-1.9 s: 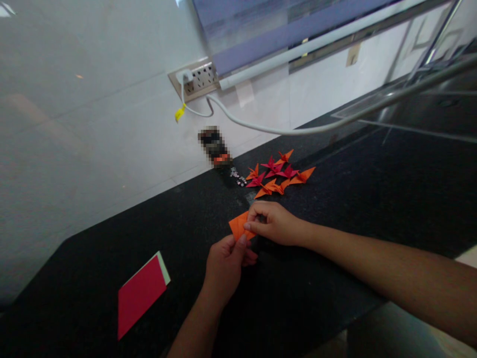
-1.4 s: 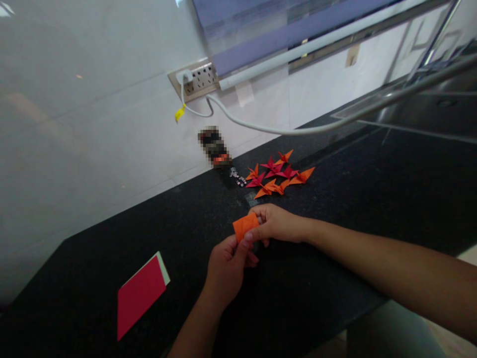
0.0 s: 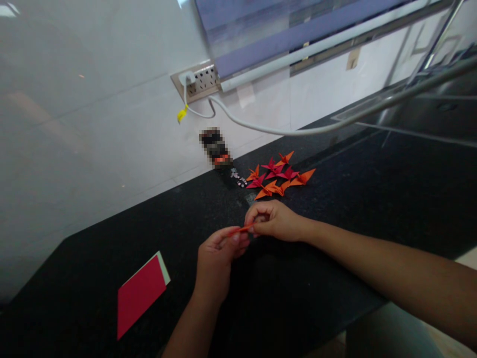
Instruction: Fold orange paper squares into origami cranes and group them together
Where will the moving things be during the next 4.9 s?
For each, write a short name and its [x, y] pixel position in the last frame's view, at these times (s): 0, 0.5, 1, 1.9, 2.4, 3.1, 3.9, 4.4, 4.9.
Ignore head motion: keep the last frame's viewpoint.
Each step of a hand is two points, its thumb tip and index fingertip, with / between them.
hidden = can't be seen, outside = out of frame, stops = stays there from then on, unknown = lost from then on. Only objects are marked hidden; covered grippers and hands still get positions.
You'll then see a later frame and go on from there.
orange origami paper: [244, 229] [239, 226] [241, 229] [245, 229] [247, 235] [247, 235] [246, 236] [248, 242] [247, 244]
left hand: [240, 232]/[240, 228] [242, 233]/[238, 229] [242, 234]/[242, 236] [241, 234]/[235, 228] [236, 230]/[240, 237] [237, 232]/[242, 239] [237, 229]/[241, 232] [238, 229]/[244, 235] [240, 232]/[245, 235]
right hand: [248, 230]/[250, 226] [246, 234]/[249, 234] [251, 229]/[258, 237] [247, 242]/[249, 236] [246, 250]/[249, 245] [245, 246]/[251, 242] [246, 231]/[232, 228] [251, 234]/[239, 238] [251, 241]/[243, 244]

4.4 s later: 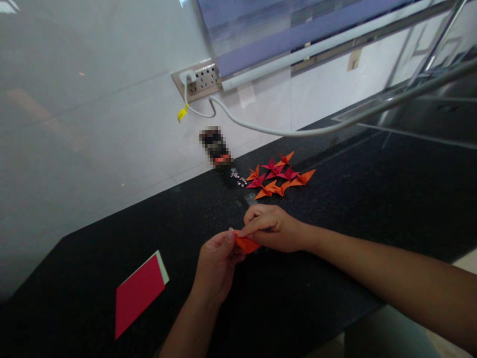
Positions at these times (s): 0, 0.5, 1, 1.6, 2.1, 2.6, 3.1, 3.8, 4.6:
left hand: [237, 229]/[243, 236] [239, 232]/[244, 236] [240, 234]/[244, 236] [242, 236]/[245, 237] [244, 237]/[244, 238] [254, 243]/[250, 247] [247, 241]/[252, 249] [244, 238]/[245, 241] [239, 233]/[243, 238]
right hand: [250, 235]/[238, 239] [250, 241]/[242, 244] [243, 240]/[250, 246] [246, 241]/[254, 249] [248, 254]/[255, 249] [249, 255]/[261, 253] [249, 257]/[263, 253] [248, 253]/[259, 250] [246, 243]/[247, 245]

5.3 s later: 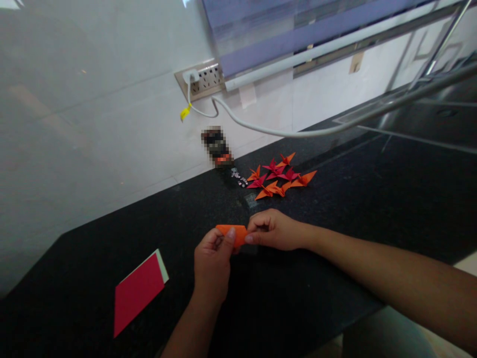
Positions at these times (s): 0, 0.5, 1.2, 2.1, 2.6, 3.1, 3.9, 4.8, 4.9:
orange origami paper: [234, 236] [251, 244] [247, 235] [249, 240] [251, 242] [254, 248] [251, 245] stops
left hand: [237, 231]/[238, 235] [256, 244]/[254, 249] [244, 235]/[241, 233] [243, 238]/[237, 236] [245, 240]/[239, 236] [246, 243]/[245, 242] [244, 233]/[246, 233] [248, 237]/[245, 233] [248, 237]/[246, 233]
right hand: [247, 242]/[252, 243] [245, 231]/[249, 231] [245, 234]/[249, 235] [249, 233]/[242, 229] [249, 238]/[245, 232] [255, 237]/[250, 246] [252, 235]/[249, 241] [247, 234]/[244, 233] [247, 235]/[244, 234]

